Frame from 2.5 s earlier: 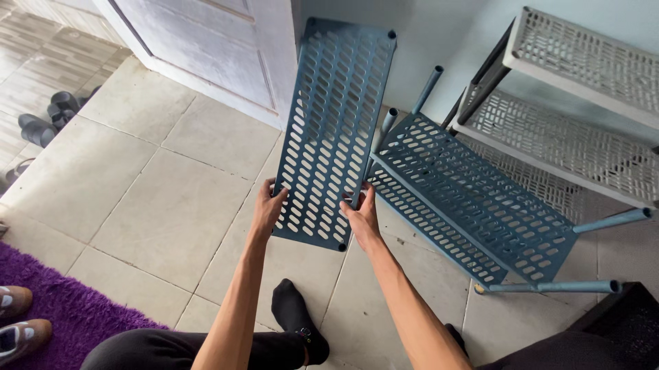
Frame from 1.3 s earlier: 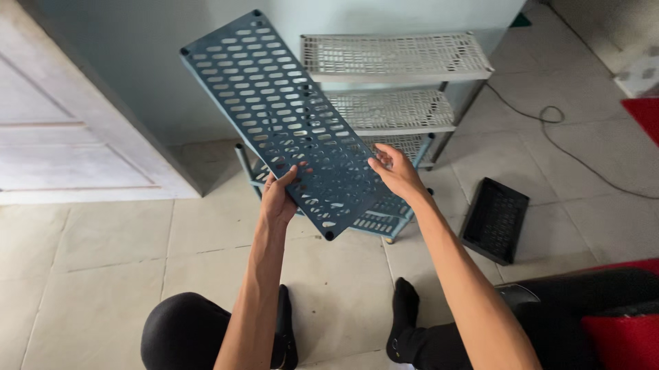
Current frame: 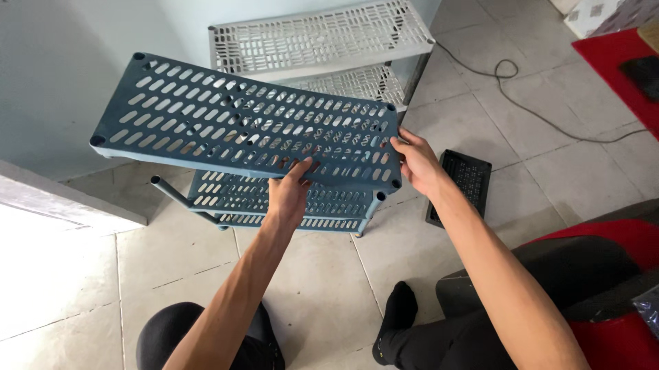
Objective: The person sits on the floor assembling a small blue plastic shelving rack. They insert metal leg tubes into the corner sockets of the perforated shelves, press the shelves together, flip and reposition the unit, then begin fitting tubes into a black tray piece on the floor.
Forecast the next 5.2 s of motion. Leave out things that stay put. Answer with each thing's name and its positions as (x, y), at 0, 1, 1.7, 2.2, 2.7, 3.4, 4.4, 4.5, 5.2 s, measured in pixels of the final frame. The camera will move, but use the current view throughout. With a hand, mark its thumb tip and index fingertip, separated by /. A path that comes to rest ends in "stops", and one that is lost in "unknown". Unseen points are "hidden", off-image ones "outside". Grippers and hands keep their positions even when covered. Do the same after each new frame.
blue perforated shelf panel: (250, 125) (259, 135) (264, 143) (265, 144) (263, 144) (261, 140) (266, 143) stops
left hand: (308, 162)/(299, 149) (308, 167)/(302, 154) (309, 169)/(304, 158) (303, 169)/(296, 160) (308, 172)/(296, 162) (302, 167)/(292, 157) (302, 170)/(293, 161) (302, 171)/(295, 164) (328, 183)/(320, 195)
right hand: (392, 139)/(384, 131) (388, 141)/(379, 134) (387, 141)/(378, 135) (382, 147)/(373, 153) (388, 138)/(379, 144) (383, 155)/(375, 177) (374, 173)/(372, 178) (374, 172)/(373, 176) (378, 160)/(373, 169)

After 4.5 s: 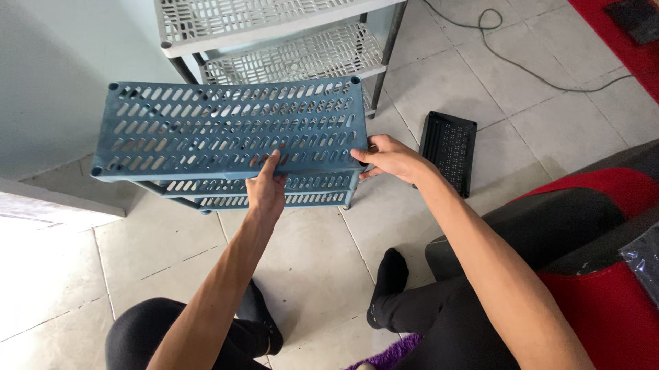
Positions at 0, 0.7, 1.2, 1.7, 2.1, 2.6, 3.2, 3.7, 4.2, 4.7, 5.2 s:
blue perforated shelf panel: (233, 127) (234, 133) (236, 137) (241, 142) (240, 143) (237, 145) (240, 140) (240, 139) (233, 136) stops
left hand: (275, 155)/(268, 147) (303, 166)/(296, 180) (324, 150)/(320, 125) (324, 134)/(323, 108) (322, 115)/(318, 96) (320, 113)/(316, 96) (321, 112)/(316, 91) (310, 146)/(303, 113) (327, 185)/(324, 146) (326, 181)/(327, 146) (319, 173)/(325, 141)
right hand: (353, 149)/(352, 153) (356, 136)/(352, 145) (357, 142)/(351, 156) (372, 97)/(373, 98) (362, 99)/(353, 110) (360, 99)/(347, 111) (360, 97)/(350, 111) (346, 155)/(351, 153) (351, 151)/(348, 147) (351, 150)/(355, 124) (351, 142)/(351, 120)

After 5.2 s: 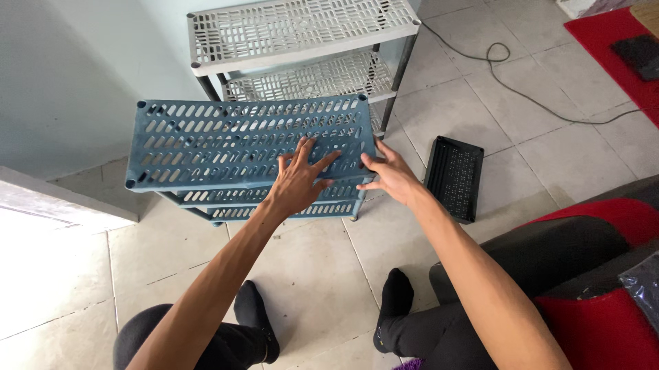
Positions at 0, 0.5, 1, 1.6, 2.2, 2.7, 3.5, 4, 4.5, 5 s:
blue perforated shelf panel: (251, 143) (260, 134) (282, 131) (280, 128) (288, 125) (298, 119) (297, 118) (298, 113) stops
blue plastic rack with tube legs: (270, 198) (277, 188) (294, 184) (292, 185) (292, 185) (302, 181) (309, 173) stops
left hand: (330, 184)/(337, 154) (295, 169)/(324, 143) (295, 169)/(323, 144) (262, 176)/(303, 149) (227, 182)/(252, 147) (229, 180)/(259, 151) (191, 168)/(181, 157) (198, 168)/(206, 161) (193, 169)/(214, 170) (196, 173)/(214, 176)
right hand: (362, 156)/(363, 135) (368, 146)/(369, 133) (392, 130)/(393, 119) (363, 140)/(389, 112) (316, 164)/(322, 132) (333, 147)/(349, 123) (253, 187)/(245, 167) (232, 183)/(205, 164) (230, 174)/(204, 158) (236, 178)/(211, 165)

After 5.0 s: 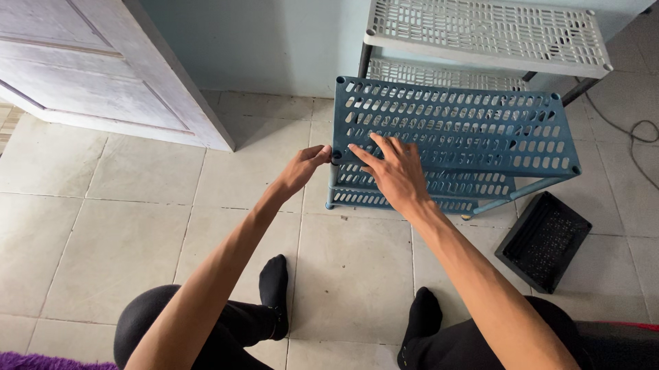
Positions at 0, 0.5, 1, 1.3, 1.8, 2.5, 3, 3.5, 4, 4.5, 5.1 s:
blue perforated shelf panel: (453, 127) (450, 128) (454, 132) (459, 137) (465, 152) (461, 152) (457, 157) (461, 165) stops
blue plastic rack with tube legs: (426, 187) (426, 187) (426, 187) (436, 194) (438, 205) (432, 206) (424, 207) (412, 207) (413, 213) stops
left hand: (327, 149)/(333, 157) (337, 148)/(338, 164) (341, 150)/(339, 167) (346, 159)/(344, 171) (337, 145)/(342, 163) (329, 119)/(334, 110) (335, 108)/(347, 128) (330, 137)/(342, 145) (336, 161)/(341, 152) (336, 159)/(341, 151) (326, 143)/(339, 146)
right hand: (366, 169)/(351, 149) (360, 171)/(352, 145) (374, 172)/(355, 148) (382, 186)/(365, 150) (398, 209)/(371, 156) (359, 137)/(361, 114) (355, 125)/(358, 116) (354, 134)/(360, 142) (352, 139)/(360, 144) (351, 137)/(361, 148) (346, 138)/(359, 144)

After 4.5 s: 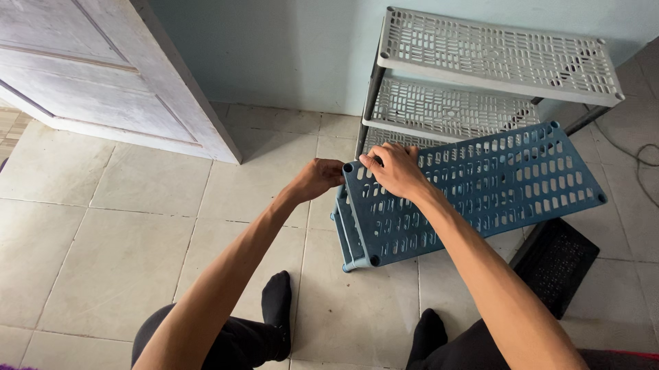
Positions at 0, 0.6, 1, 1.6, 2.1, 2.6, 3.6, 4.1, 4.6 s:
blue perforated shelf panel: (470, 192) (470, 190) (466, 190) (470, 191) (450, 172) (455, 173) (460, 176) (460, 174) (454, 173)
blue plastic rack with tube legs: (422, 236) (423, 239) (423, 241) (430, 243) (426, 226) (430, 228) stops
left hand: (346, 179)/(351, 171) (336, 163)/(348, 165) (347, 157)/(343, 171) (348, 156)/(351, 168) (341, 135)/(336, 144) (339, 129)/(343, 144) (369, 162)/(335, 135) (414, 206)/(404, 171) (422, 205)/(413, 166)
right hand: (362, 158)/(371, 169) (357, 159)/(369, 165) (377, 159)/(382, 151) (394, 162)/(402, 148) (409, 169)/(418, 143) (412, 172)/(420, 145) (421, 175)/(433, 150) (449, 176)/(466, 151) (466, 187)/(476, 163)

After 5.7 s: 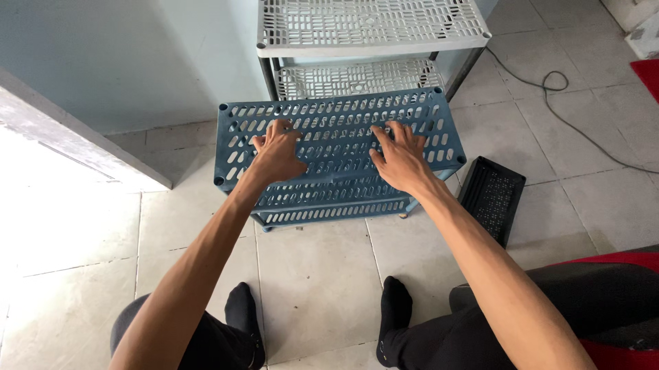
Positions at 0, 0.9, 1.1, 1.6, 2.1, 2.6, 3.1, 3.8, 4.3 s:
blue perforated shelf panel: (338, 139) (330, 139) (321, 138) (308, 143) (309, 141) (316, 141) (309, 141) stops
blue plastic rack with tube legs: (336, 197) (335, 195) (331, 196) (324, 198) (322, 198) (314, 200) stops
left hand: (299, 170)/(299, 136) (345, 179)/(376, 145) (337, 182)/(368, 146) (333, 186)/(371, 148) (338, 184)/(374, 148) (337, 192)/(345, 147) (320, 186)/(341, 149) (317, 190)/(339, 148) (315, 181)/(341, 146)
right hand: (372, 153)/(375, 128) (414, 148)/(432, 124) (418, 147)/(438, 121) (423, 141)/(422, 150) (423, 139)/(420, 151) (406, 147)/(422, 122) (413, 148)/(429, 122) stops

